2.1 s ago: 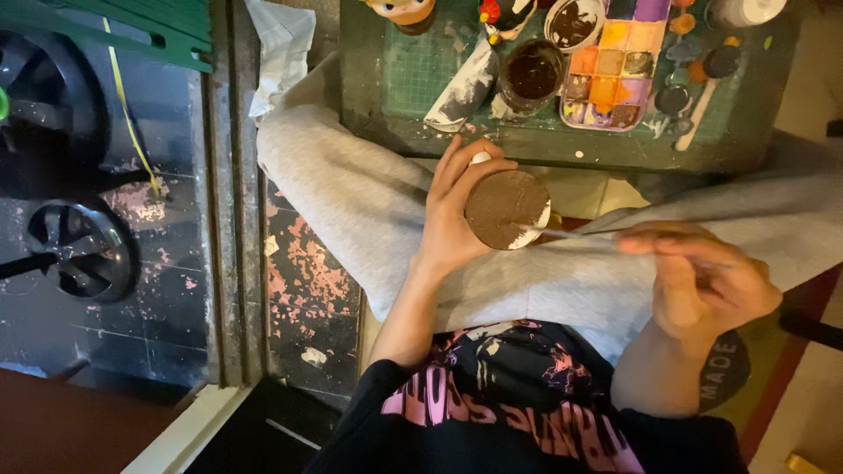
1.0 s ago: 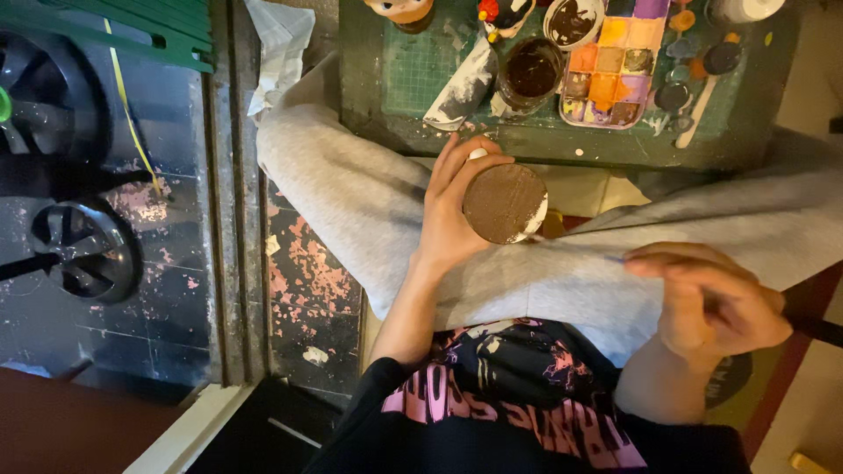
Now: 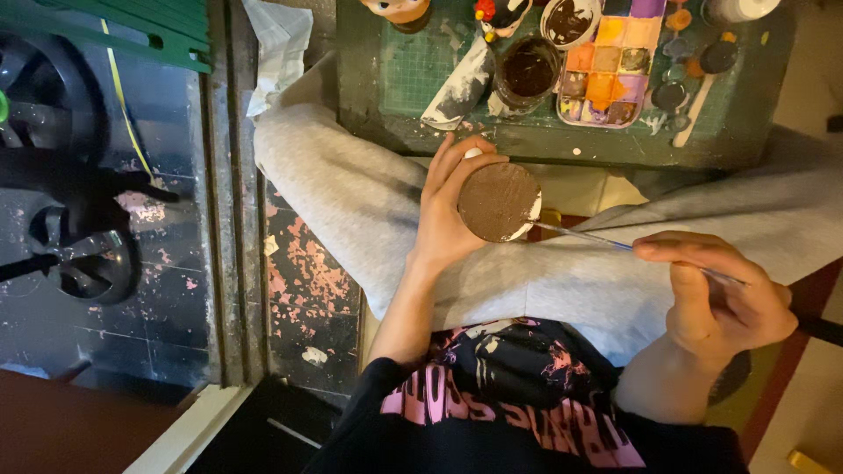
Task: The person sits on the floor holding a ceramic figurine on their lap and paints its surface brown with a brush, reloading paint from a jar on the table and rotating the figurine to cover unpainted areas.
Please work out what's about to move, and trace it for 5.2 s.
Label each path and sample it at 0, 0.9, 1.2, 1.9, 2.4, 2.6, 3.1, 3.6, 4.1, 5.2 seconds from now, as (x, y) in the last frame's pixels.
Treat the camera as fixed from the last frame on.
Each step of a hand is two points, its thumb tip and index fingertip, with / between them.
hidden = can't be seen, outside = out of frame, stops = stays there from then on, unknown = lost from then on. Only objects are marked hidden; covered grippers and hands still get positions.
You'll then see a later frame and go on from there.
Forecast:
thin blue paintbrush: (635, 249) (638, 226) (627, 202) (645, 228) (635, 244) (634, 251) (620, 259) (604, 281) (595, 286) (613, 251)
right hand: (681, 254)/(688, 243) (699, 227)/(699, 218) (676, 201)/(668, 194) (707, 233)/(705, 223) (693, 252)/(689, 245) (679, 265)/(681, 257) (664, 266)/(665, 261) (647, 291)/(650, 281) (642, 303)/(640, 288) (648, 278)/(650, 264)

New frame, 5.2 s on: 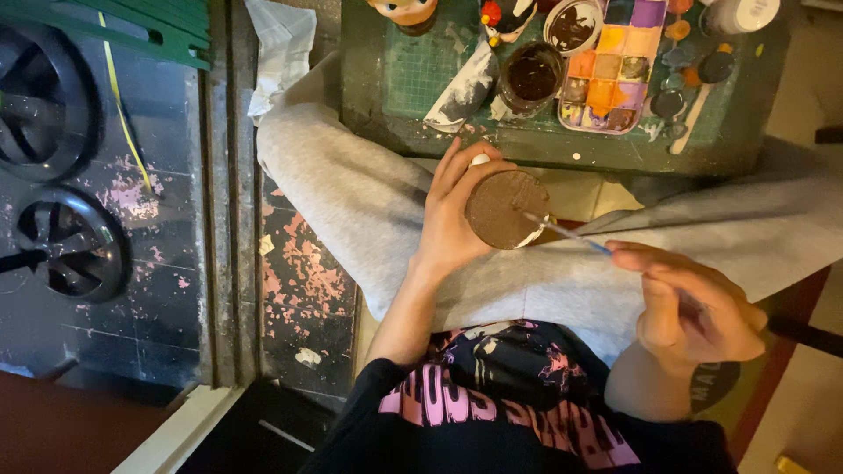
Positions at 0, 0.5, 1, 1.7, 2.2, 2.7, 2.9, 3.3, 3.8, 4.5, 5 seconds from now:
thin blue paintbrush: (614, 254) (617, 244) (624, 257) (632, 265) (620, 279) (641, 246) (643, 240) (638, 241) (635, 232) (633, 274) (631, 272)
right hand: (648, 281)/(650, 268) (647, 268)/(645, 260) (655, 271)/(654, 262) (673, 285)/(670, 278) (679, 297)/(678, 274) (701, 249)/(697, 240) (704, 244)/(694, 241) (694, 239)/(691, 236) (688, 239)/(696, 225) (689, 313)/(688, 290) (757, 333)/(664, 303)

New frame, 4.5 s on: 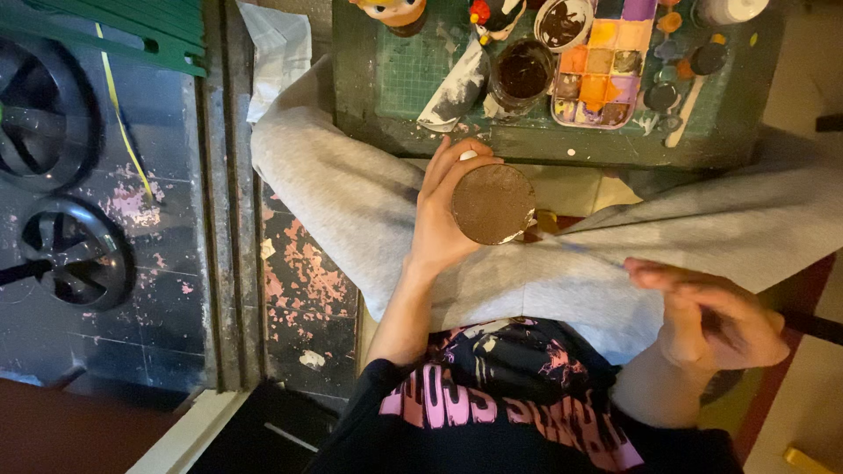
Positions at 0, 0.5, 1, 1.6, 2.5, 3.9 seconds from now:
thin blue paintbrush: (630, 269) (627, 267) (614, 281) (585, 287) (577, 291) (612, 275)
left hand: (515, 218)/(496, 164) (514, 219)/(496, 164) (519, 216)/(495, 160) (510, 206)/(485, 154) stops
right hand: (686, 306)/(685, 283) (755, 325)/(661, 297) (684, 360)/(662, 316) (625, 321)/(636, 305) (615, 315)/(619, 310) (747, 343)/(657, 302)

